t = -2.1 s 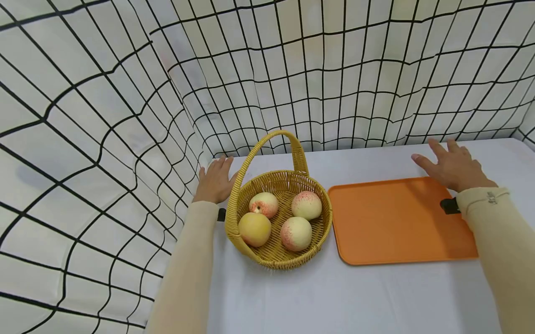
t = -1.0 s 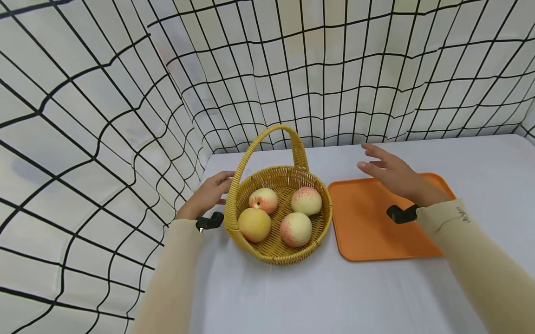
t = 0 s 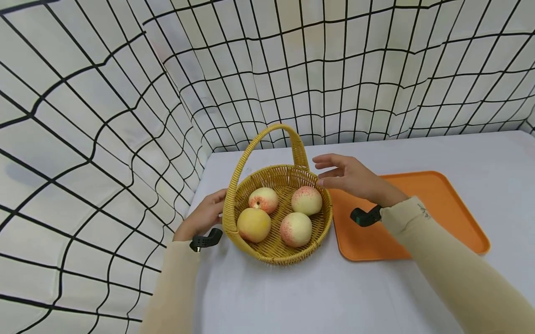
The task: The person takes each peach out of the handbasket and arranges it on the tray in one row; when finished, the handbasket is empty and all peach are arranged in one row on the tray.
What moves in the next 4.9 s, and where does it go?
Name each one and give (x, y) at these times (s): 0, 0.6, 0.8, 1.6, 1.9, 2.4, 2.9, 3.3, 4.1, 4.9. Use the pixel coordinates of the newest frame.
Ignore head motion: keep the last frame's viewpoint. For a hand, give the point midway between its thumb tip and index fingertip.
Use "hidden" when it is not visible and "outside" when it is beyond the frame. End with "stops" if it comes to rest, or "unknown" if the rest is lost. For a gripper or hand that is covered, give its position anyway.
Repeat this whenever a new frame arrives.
cream peach with pink speckles: (307, 200) (307, 200) (307, 200) (301, 201) (300, 201) (298, 201) (297, 201) (300, 193) (332, 184) (348, 191)
right hand: (304, 171) (293, 176) (289, 178) (278, 187) (277, 190) (277, 196) (277, 198) (281, 189) (315, 176) (331, 183)

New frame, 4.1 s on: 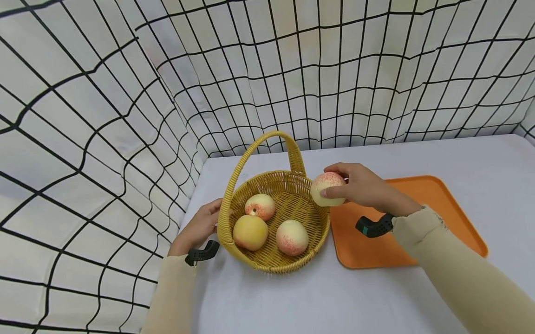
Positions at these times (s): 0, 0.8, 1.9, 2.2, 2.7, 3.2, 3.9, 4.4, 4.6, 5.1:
cream peach with pink speckles: (329, 189) (345, 196) (346, 203) stops
right hand: (312, 182) (328, 189) (329, 199) (330, 200) (330, 201) (329, 201) (330, 202) (331, 198) (332, 189) (303, 184)

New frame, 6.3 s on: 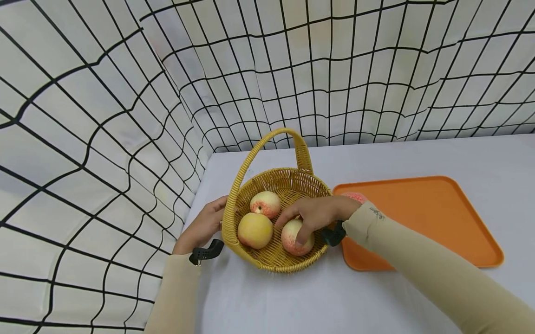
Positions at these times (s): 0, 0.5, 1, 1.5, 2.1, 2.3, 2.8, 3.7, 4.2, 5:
cream peach with pink speckles: (298, 238) (298, 237) (296, 232) (308, 212) (348, 191) (358, 186) (378, 181) (386, 190) (385, 193) (383, 196)
right hand: (277, 236) (278, 237) (276, 229) (287, 205) (331, 179) (342, 174) (364, 169) (377, 180) (374, 182) (372, 185)

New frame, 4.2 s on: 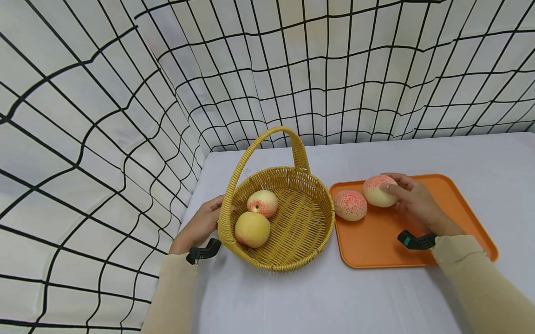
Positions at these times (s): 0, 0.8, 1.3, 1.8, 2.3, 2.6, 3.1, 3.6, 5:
right hand: (370, 180) (368, 183) (370, 187) (372, 191) (367, 193) (364, 193) (364, 192) (344, 173) (252, 193)

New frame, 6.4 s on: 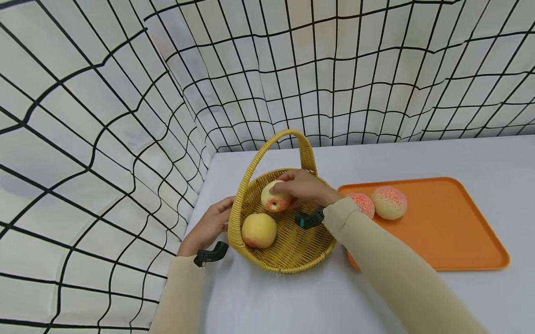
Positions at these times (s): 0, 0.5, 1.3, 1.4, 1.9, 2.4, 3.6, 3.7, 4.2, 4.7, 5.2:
cream peach with pink speckles: (277, 197) (298, 193) (358, 188) (370, 186) (406, 183) (426, 182) (422, 194) stops
right hand: (262, 188) (285, 182) (347, 175) (360, 174) (398, 173) (416, 174) (405, 189) stops

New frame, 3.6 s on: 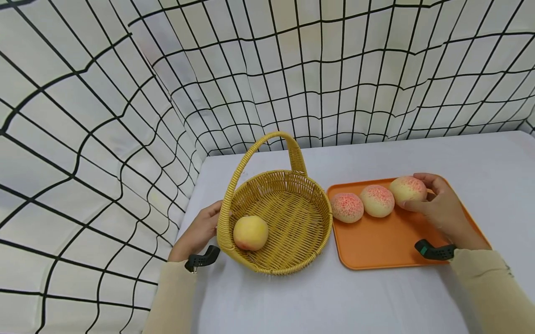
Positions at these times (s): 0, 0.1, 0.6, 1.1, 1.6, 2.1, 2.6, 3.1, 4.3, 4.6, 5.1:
right hand: (392, 188) (392, 188) (393, 190) (394, 189) (394, 190) (395, 191) (396, 186) (384, 161) (252, 202) (245, 213) (239, 222)

